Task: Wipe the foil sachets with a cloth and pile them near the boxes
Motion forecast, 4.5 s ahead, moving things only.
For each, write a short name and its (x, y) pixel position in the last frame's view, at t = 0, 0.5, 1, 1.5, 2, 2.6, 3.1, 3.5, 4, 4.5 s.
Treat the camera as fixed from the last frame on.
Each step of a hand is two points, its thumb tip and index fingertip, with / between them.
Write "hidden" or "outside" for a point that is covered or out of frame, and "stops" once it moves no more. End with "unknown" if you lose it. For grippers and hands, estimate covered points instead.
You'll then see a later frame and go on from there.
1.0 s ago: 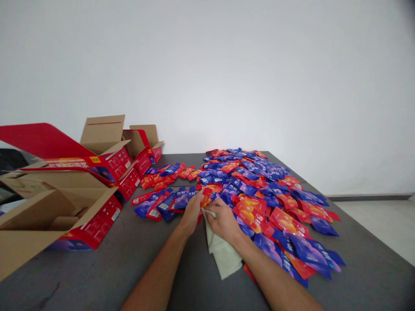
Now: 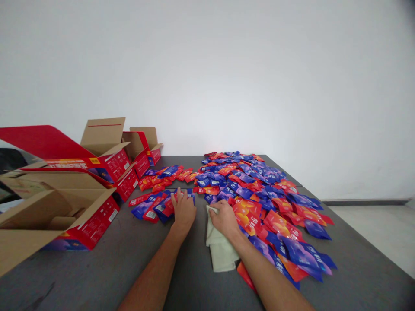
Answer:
pale green cloth: (220, 244) (222, 242) (219, 235) (218, 234) (216, 241) (217, 250) (217, 232) (213, 237) (215, 238) (218, 246)
red foil sachet: (183, 211) (176, 223) stops
red foil sachet: (208, 190) (206, 194) (204, 199) (205, 207) (206, 204) (205, 200) (205, 203) (201, 205) (207, 200) (198, 202)
left hand: (192, 204)/(194, 200) (209, 194)/(213, 190) (203, 194)/(205, 190) (206, 221)/(213, 192) (204, 221)/(211, 194) (201, 218)/(206, 188) (205, 209)/(206, 193) (203, 200)/(199, 192) (205, 217)/(209, 191) unknown
right hand: (212, 209)/(209, 206) (214, 207)/(210, 205) (214, 202)/(210, 197) (215, 200)/(211, 196) (209, 208)/(203, 205) (205, 214)/(197, 212) (217, 198)/(215, 193) (211, 201)/(210, 197) (211, 203)/(206, 199) (208, 209)/(202, 207)

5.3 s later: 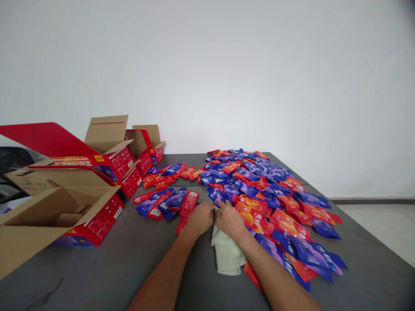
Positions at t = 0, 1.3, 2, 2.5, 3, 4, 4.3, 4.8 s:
pale green cloth: (228, 249) (224, 251) (223, 238) (223, 239) (223, 238) (216, 240) (221, 243) (223, 241)
blue foil sachet: (215, 196) (207, 200) (212, 195) (215, 197) (210, 196) (209, 195) (209, 196) (211, 201)
left hand: (212, 213)/(220, 211) (210, 198)/(210, 199) (212, 209)/(212, 190) (210, 212)/(215, 193) (209, 210)/(209, 190) (204, 192)/(211, 192) (209, 198)/(210, 187) (213, 202)/(215, 191)
right hand: (220, 210)/(218, 201) (213, 212)/(206, 202) (219, 199)/(215, 197) (216, 202)/(211, 199) (215, 202)/(211, 198) (211, 205)/(208, 199) (213, 204)/(208, 201) (215, 201)/(210, 198)

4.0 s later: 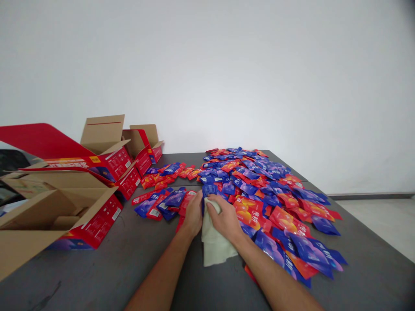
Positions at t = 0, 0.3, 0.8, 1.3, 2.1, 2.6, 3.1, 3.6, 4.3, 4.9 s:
pale green cloth: (216, 239) (220, 243) (223, 241) (224, 241) (228, 251) (226, 250) (221, 239) (223, 232) (226, 222) (217, 231)
blue foil sachet: (207, 194) (208, 195) (211, 200) (210, 201) (188, 195) stops
left hand: (203, 191)/(210, 191) (208, 198)/(209, 186) (212, 201)/(214, 190) (213, 204)/(214, 194) (192, 198)/(194, 192) (211, 203)/(209, 196) (208, 202)/(208, 193) (212, 208)/(212, 189) (205, 208)/(210, 193) (204, 205)/(204, 188)
right hand: (210, 204)/(207, 199) (212, 203)/(207, 200) (214, 200)/(209, 198) (215, 201)/(210, 199) (215, 213)/(213, 205) (215, 209)/(212, 204) (214, 202)/(212, 197) (217, 198)/(215, 193) (227, 190)/(225, 187) (218, 197)/(216, 193)

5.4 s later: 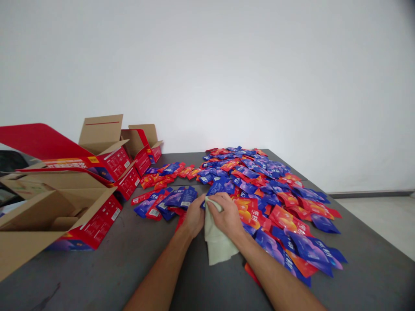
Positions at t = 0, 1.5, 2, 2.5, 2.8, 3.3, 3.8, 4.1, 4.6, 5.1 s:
pale green cloth: (219, 238) (227, 247) (222, 229) stops
blue foil sachet: (213, 193) (192, 192) hidden hidden hidden hidden hidden hidden hidden hidden
small heap of red and blue sachets: (164, 202) (164, 202) (162, 207) (157, 204) (157, 199) (152, 191) (155, 183) (152, 187) (155, 190) (155, 190)
red foil sachet: hidden hidden hidden hidden hidden hidden hidden (190, 174) (200, 177) (203, 190)
left hand: (207, 194)/(212, 193) (195, 198)/(196, 187) (176, 205)/(170, 196) (174, 231)/(170, 202) (171, 223)/(168, 198) (170, 203)/(165, 187) (170, 192)/(164, 181) (180, 188)/(179, 178) (197, 181)/(199, 176) (204, 200)/(203, 196)
right hand: (211, 202)/(207, 199) (210, 206)/(206, 199) (184, 216)/(183, 208) unknown

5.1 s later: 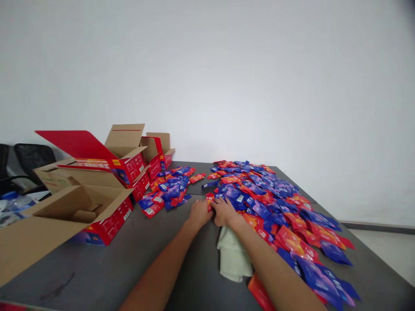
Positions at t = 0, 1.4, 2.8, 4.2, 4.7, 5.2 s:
pale green cloth: (233, 255) (233, 255) (222, 239) (225, 230) (223, 235) (220, 240)
red foil sachet: (210, 201) (213, 211) (214, 203) (215, 207) (208, 204) (212, 200)
left hand: (211, 211)/(210, 207) (219, 211)/(219, 209) (218, 218)/(216, 197) (214, 221)/(216, 197) (208, 207)/(204, 193) (209, 201)/(211, 196)
right hand: (216, 219)/(210, 205) (220, 206)/(219, 214) (216, 213)/(214, 204) (222, 212)/(217, 199) (220, 213)/(217, 201) (214, 217)/(212, 204)

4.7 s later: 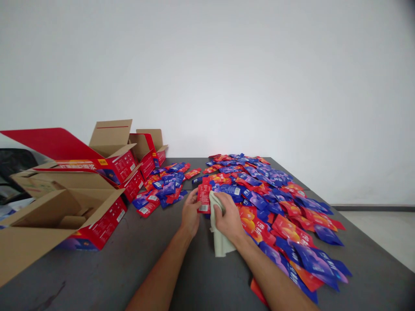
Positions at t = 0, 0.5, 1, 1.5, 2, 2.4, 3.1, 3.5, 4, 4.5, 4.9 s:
pale green cloth: (220, 229) (217, 234) (225, 220) (224, 243) (227, 241) (226, 241) (223, 238) (221, 234) (221, 231) (219, 238) (218, 230)
red foil sachet: (204, 199) (207, 194) (215, 207) (210, 194) (184, 194) (175, 206) stops
blue foil sachet: (200, 196) (200, 196) (200, 196) (200, 196) (200, 196) (198, 200) (198, 197) (210, 195) (210, 205) (209, 194) (206, 198)
left hand: (204, 202)/(199, 188) (204, 196)/(207, 190) (216, 206)/(217, 195) (209, 201)/(211, 193) (188, 201)/(185, 190) (199, 201)/(196, 197) (197, 203)/(199, 198) (208, 212)/(208, 190) (207, 214)/(212, 194) (204, 212)/(206, 193) (203, 208)/(202, 189)
right hand: (216, 207)/(212, 195) (211, 211)/(207, 198) (224, 200)/(221, 188) (213, 216)/(204, 207) (219, 212)/(212, 204) (219, 212)/(212, 203) (216, 211)/(209, 201) (215, 209)/(209, 198) (216, 207)/(210, 196) (211, 213)/(204, 201) (216, 205)/(214, 193)

